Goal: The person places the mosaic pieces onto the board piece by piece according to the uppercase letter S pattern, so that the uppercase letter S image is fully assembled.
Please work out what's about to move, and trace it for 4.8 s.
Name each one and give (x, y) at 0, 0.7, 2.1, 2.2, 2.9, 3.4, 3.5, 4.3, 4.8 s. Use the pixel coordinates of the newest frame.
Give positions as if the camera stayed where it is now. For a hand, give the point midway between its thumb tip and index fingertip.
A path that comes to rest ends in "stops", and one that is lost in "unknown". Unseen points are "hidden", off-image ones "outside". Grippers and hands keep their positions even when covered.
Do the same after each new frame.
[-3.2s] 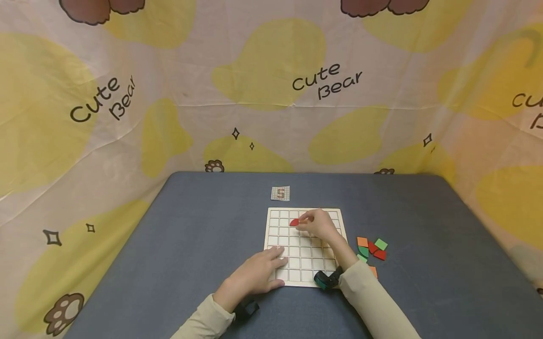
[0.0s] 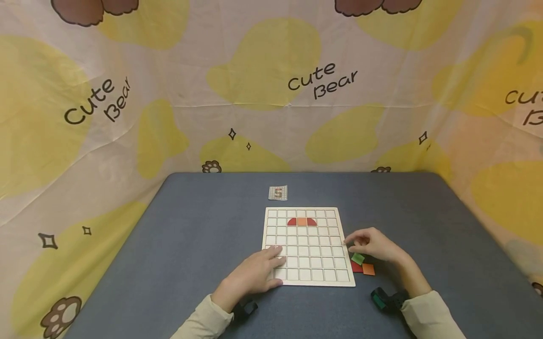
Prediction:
light green square tile: (358, 258) (357, 258) (354, 255) (354, 255) (354, 252) (349, 248) (347, 247) (335, 240) (325, 238)
right hand: (344, 249) (354, 255) (354, 256) (354, 256) (355, 255) (349, 251) (347, 250) (334, 244) (325, 242)

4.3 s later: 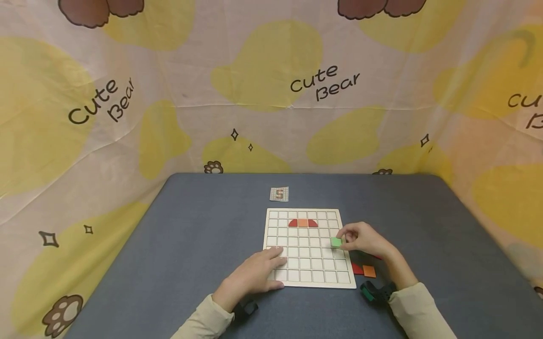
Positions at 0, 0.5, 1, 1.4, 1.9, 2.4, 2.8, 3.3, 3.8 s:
light green square tile: (336, 242) (326, 240) (317, 237) (310, 234) (303, 232) (299, 232) (295, 231) stops
right hand: (335, 245) (326, 243) (317, 240) (310, 236) (303, 234) (298, 234) (294, 233) stops

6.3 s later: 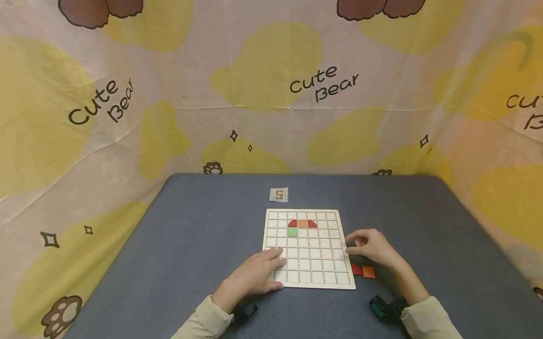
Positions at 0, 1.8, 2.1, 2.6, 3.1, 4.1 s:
dark green quarter-circle tile: hidden (361, 252) (361, 252) (361, 252) (359, 249) (348, 244)
right hand: (343, 249) (361, 256) (361, 256) (361, 257) (359, 254) (349, 248)

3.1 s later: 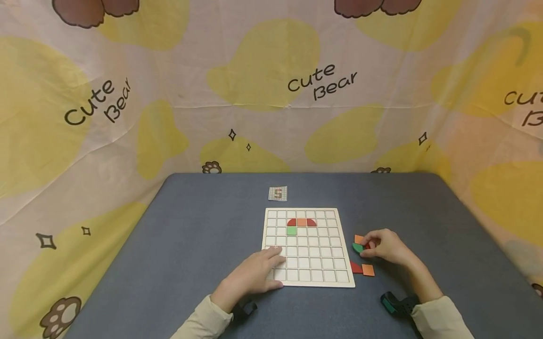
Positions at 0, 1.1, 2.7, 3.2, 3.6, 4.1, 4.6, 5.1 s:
dark green quarter-circle tile: (358, 248) (347, 242) (323, 238) (313, 237) (307, 238) (302, 238) (297, 238) (294, 239)
right hand: (358, 252) (348, 247) (323, 241) (313, 240) (308, 241) (302, 241) (297, 241) (295, 243)

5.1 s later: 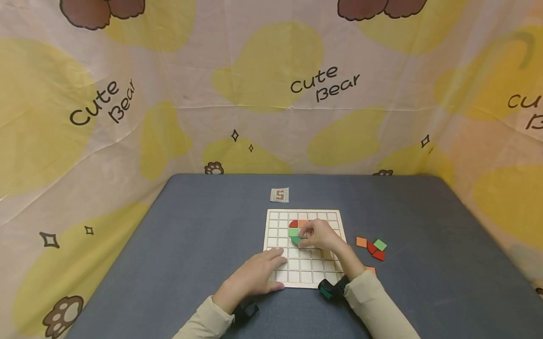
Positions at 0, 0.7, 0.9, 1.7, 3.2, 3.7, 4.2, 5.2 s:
right hand: (297, 244) (294, 245) (294, 245) (295, 237) (309, 241) (321, 243) (333, 244) (350, 244)

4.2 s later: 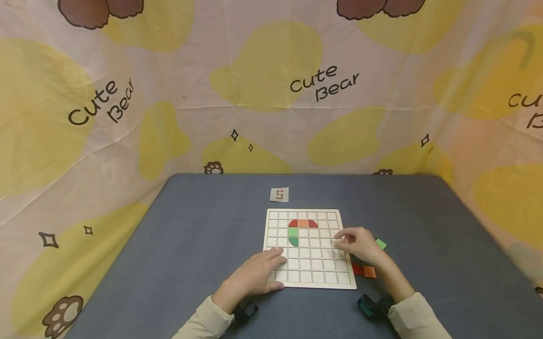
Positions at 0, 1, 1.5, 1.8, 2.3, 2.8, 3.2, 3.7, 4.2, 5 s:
orange square tile: (361, 241) (361, 241) (361, 241) (361, 242) (361, 242) (361, 241) (359, 240) (352, 240) (345, 238) (332, 236)
right hand: (332, 243) (350, 244) (356, 243) (359, 244) (360, 244) (360, 244) (359, 243) (352, 242) (343, 242) (331, 238)

